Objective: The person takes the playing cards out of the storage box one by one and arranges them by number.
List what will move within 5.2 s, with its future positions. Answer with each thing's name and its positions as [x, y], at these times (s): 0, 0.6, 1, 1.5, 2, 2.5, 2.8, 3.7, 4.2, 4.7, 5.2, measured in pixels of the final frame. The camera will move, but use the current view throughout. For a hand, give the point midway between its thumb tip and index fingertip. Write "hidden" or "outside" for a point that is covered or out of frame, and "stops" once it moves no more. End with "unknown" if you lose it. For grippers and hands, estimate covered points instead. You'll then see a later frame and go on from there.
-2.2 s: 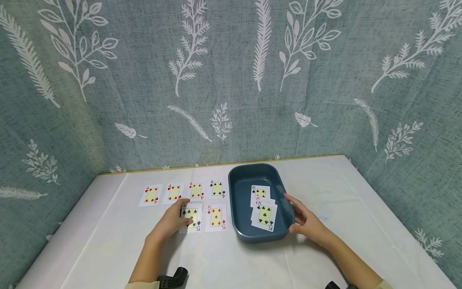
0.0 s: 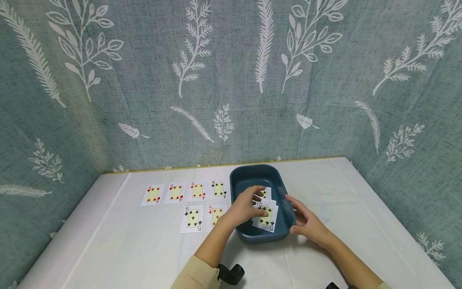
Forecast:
five of clubs playing card: [266, 216] [266, 216] [266, 216] [264, 218] [265, 219] [265, 205] [257, 200] [220, 194] [200, 197] [178, 199] [168, 210]
left hand: [261, 200] [263, 209] [262, 213] [260, 217] [262, 209] [260, 191] [250, 186] [214, 180] [196, 183] [173, 185] [163, 195]

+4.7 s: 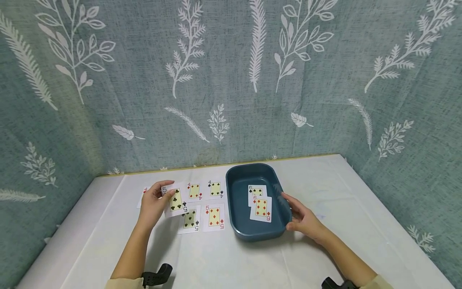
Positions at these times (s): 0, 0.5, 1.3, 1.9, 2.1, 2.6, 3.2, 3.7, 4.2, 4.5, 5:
five of clubs playing card: [174, 200] [164, 211] [164, 222] stops
left hand: [169, 186] [159, 196] [161, 210] [163, 211] [162, 211] [169, 200] [202, 189] [229, 198] [249, 197] [255, 198] [255, 203]

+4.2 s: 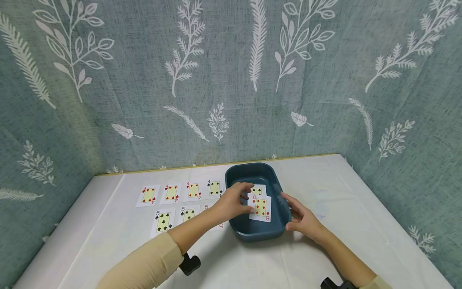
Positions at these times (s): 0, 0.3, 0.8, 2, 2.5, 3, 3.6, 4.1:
six of diamonds playing card: [260, 207] [260, 207] [261, 208] [263, 199] [254, 200] [238, 226] [213, 251] [212, 252]
left hand: [249, 197] [254, 198] [255, 203] [256, 187] [247, 186] [231, 209] [207, 234] [205, 239]

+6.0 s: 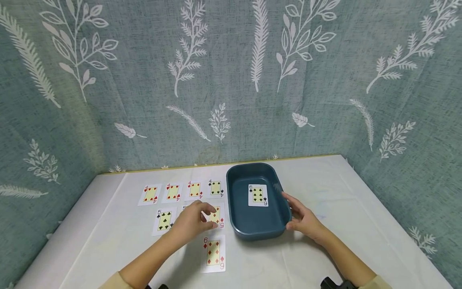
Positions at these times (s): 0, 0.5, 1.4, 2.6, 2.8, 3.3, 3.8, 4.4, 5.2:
six of spades playing card: [258, 195] [258, 195] [258, 195] [256, 198] [258, 205] [260, 204] [263, 190] [264, 191] [234, 219]
left hand: [210, 219] [225, 200] [248, 184] [252, 196] [252, 202] [254, 200] [257, 182] [255, 180] [225, 208]

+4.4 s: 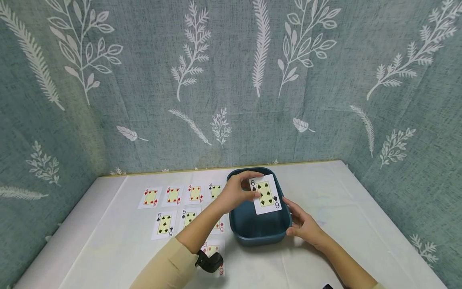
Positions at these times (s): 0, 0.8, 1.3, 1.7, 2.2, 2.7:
six of spades playing card: [265, 194] [235, 223] [210, 245] [194, 257] [184, 262] [183, 260]
left hand: [256, 184] [226, 212] [202, 233] [188, 246] [181, 251] [179, 251]

